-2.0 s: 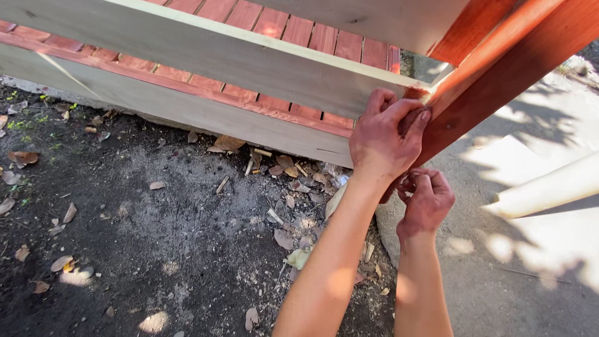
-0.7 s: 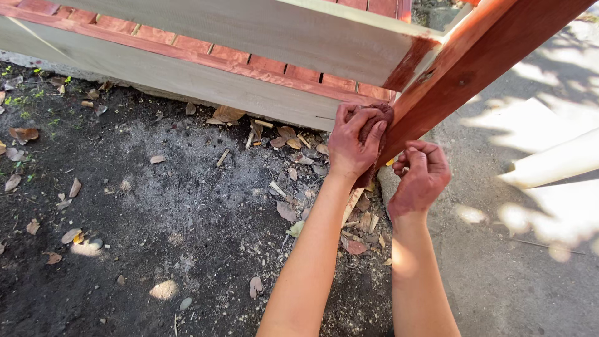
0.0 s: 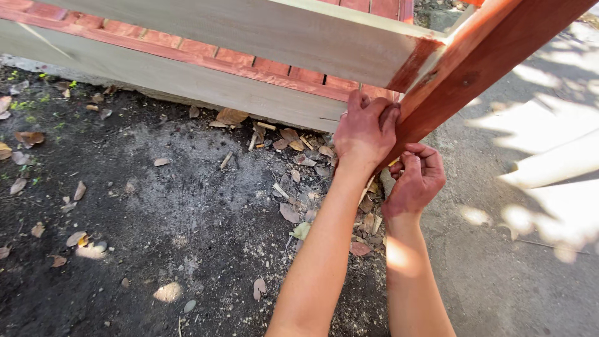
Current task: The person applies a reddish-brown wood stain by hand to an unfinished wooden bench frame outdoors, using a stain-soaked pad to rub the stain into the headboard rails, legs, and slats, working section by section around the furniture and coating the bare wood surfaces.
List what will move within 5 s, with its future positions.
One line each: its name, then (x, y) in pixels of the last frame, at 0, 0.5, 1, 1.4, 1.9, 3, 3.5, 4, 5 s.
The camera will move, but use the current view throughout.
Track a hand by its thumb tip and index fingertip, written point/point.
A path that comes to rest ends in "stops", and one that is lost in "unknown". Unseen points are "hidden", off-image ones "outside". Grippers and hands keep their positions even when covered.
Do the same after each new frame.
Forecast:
reddish-brown stain-soaked rag: (386, 117) (354, 157) (363, 147) (355, 161) (353, 165) (426, 81) (398, 104) (387, 122) (364, 185)
left hand: (394, 116)/(388, 109) (361, 151)/(357, 147) (371, 146)/(364, 140) (363, 155)/(360, 150) (364, 158)/(361, 148) (452, 68)/(444, 62) (413, 99)/(404, 93) (405, 127)/(383, 119) (328, 175)/(350, 170)
right hand: (408, 152)/(407, 149) (416, 156)/(415, 153) (421, 159)/(419, 156) (419, 157)/(418, 153) (419, 157)/(420, 152) (430, 151)/(430, 147) (432, 161)/(432, 158) (402, 152)/(397, 146) (395, 180)/(388, 173)

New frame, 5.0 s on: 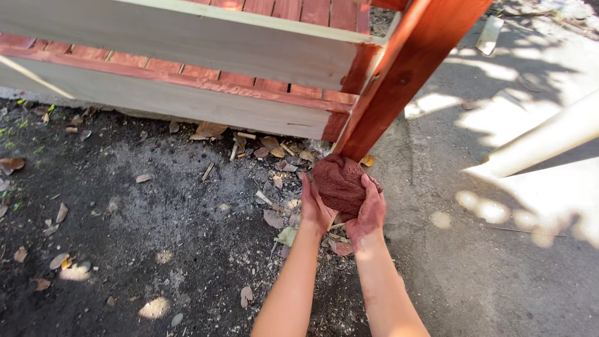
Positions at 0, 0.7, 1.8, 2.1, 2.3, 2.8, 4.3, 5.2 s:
reddish-brown stain-soaked rag: (340, 183) (318, 158) (340, 147) (327, 159) (324, 180) (337, 155) (317, 166) (319, 173)
left hand: (305, 177)/(328, 170) (304, 142)/(320, 140) (335, 139)/(330, 134) (327, 168)/(313, 155) (323, 175)/(308, 161) (337, 156)/(327, 144) (329, 153)/(320, 139) (323, 175)/(314, 165)
right hand: (366, 177)/(360, 170) (372, 198)/(370, 195) (377, 207)/(375, 202) (368, 197)/(365, 193) (369, 194)/(366, 189) (375, 198)/(372, 193) (290, 246)/(288, 240) (323, 241)/(322, 237)

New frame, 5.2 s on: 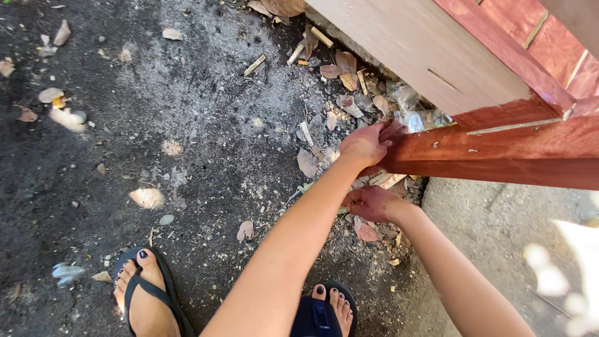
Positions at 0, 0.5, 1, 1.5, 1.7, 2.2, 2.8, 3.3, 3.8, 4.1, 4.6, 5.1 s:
reddish-brown stain-soaked rag: (388, 137) (399, 139) (389, 155) (377, 164) (356, 144) (374, 164) (368, 177) (366, 165) (342, 114) (350, 113) (289, 83) (234, 123)
left hand: (392, 143)/(388, 123) (388, 151)/(391, 124) (381, 166)/(384, 143) (374, 166)/(382, 151) (365, 159)/(362, 144) (378, 165)/(379, 155) (380, 173)/(397, 151) (376, 148)/(391, 135) (354, 67)/(344, 74) (354, 61)/(363, 86) (262, 21)/(305, 64) (193, 100)/(245, 101)
right hand: (350, 211)/(349, 203) (359, 213)/(355, 202) (369, 224)/(362, 215) (366, 223)/(356, 214) (370, 222)/(361, 213) (359, 216)/(352, 208) (372, 210)/(365, 202) (419, 151)/(363, 133) (403, 154)/(402, 127) (352, 199)/(356, 147) (303, 159)/(306, 148) (283, 118)/(286, 102)

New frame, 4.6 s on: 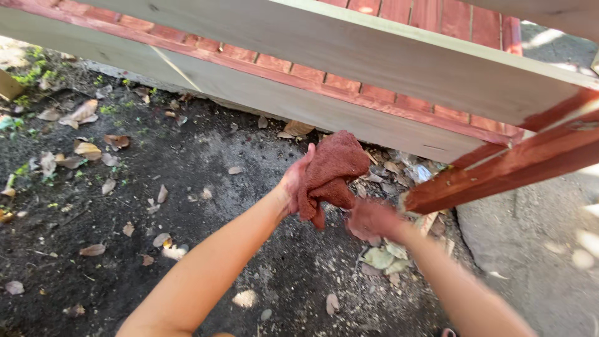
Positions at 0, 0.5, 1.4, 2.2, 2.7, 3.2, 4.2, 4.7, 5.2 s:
reddish-brown stain-soaked rag: (331, 172) (304, 210) (290, 211) (290, 214) (313, 218) (341, 213) (349, 248) (485, 179) outside
left hand: (306, 144)/(336, 158) (278, 203)/(306, 193) (277, 208)/(298, 199) (269, 213)/(291, 201) (300, 196)/(322, 204) (318, 213)/(309, 215) (343, 218)/(334, 212) (395, 138)/(388, 96) (407, 32)/(403, 30)
right hand: (354, 222)/(351, 213) (335, 196)/(331, 185) (318, 231)/(317, 197) (341, 231)/(338, 220) (372, 206)/(339, 202) (371, 209)/(361, 198) (373, 227)/(330, 213) (545, 181)/(496, 136) outside

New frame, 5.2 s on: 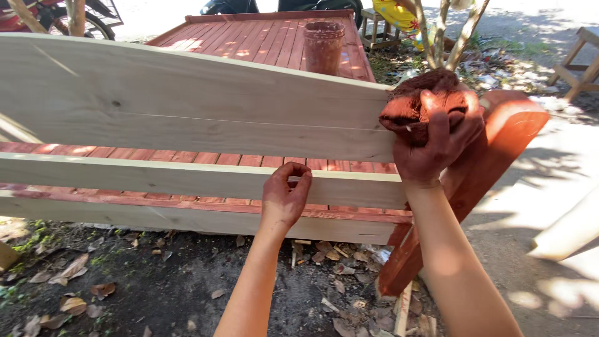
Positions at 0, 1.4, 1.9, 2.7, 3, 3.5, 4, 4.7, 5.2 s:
reddish-brown stain-soaked rag: (423, 101) (349, 128) (437, 135) (323, 169) (393, 172) (377, 177) (329, 159) (302, 144) (295, 145)
left hand: (309, 172)/(308, 170) (265, 160)/(270, 157) (288, 160)/(290, 157) (227, 161)/(227, 157) (248, 161)/(247, 156) (248, 155)/(247, 149) (260, 153)/(259, 149) (257, 152)/(257, 147) (238, 159)/(236, 154)
right hand: (407, 114)/(425, 99) (344, 140)/(345, 115) (423, 138)/(454, 119) (297, 181)/(310, 160) (379, 168)/(398, 159) (371, 186)/(378, 164) (331, 174)/(331, 146) (301, 154)/(298, 129) (291, 150)/(291, 133)

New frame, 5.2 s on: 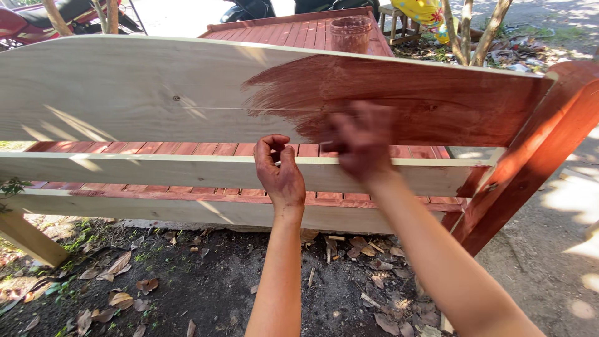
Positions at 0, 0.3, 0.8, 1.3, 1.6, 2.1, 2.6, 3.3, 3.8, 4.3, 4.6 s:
reddish-brown stain-soaked rag: (342, 133) (273, 140) (412, 137) (402, 154) (522, 106) (433, 104) (358, 96) (299, 56) (197, 59) (279, 73) (195, 68)
left hand: (287, 147)/(285, 142) (243, 148)/(239, 145) (266, 151)/(264, 147) (325, 151)/(325, 148) (339, 158)/(339, 155) (347, 147)/(348, 145) (307, 149)/(294, 145) (257, 158)/(248, 154) (184, 119)/(168, 105) (232, 134)/(193, 88) (183, 114)/(158, 76)
right hand: (336, 138)/(338, 120) (269, 146)/(260, 135) (397, 140)/(414, 128) (394, 163)/(397, 146) (504, 119)/(530, 98) (397, 113)/(421, 86) (337, 116)/(337, 108) (276, 77)/(277, 61) (197, 81)/(180, 70) (265, 90)/(259, 80) (196, 100)/(181, 89)

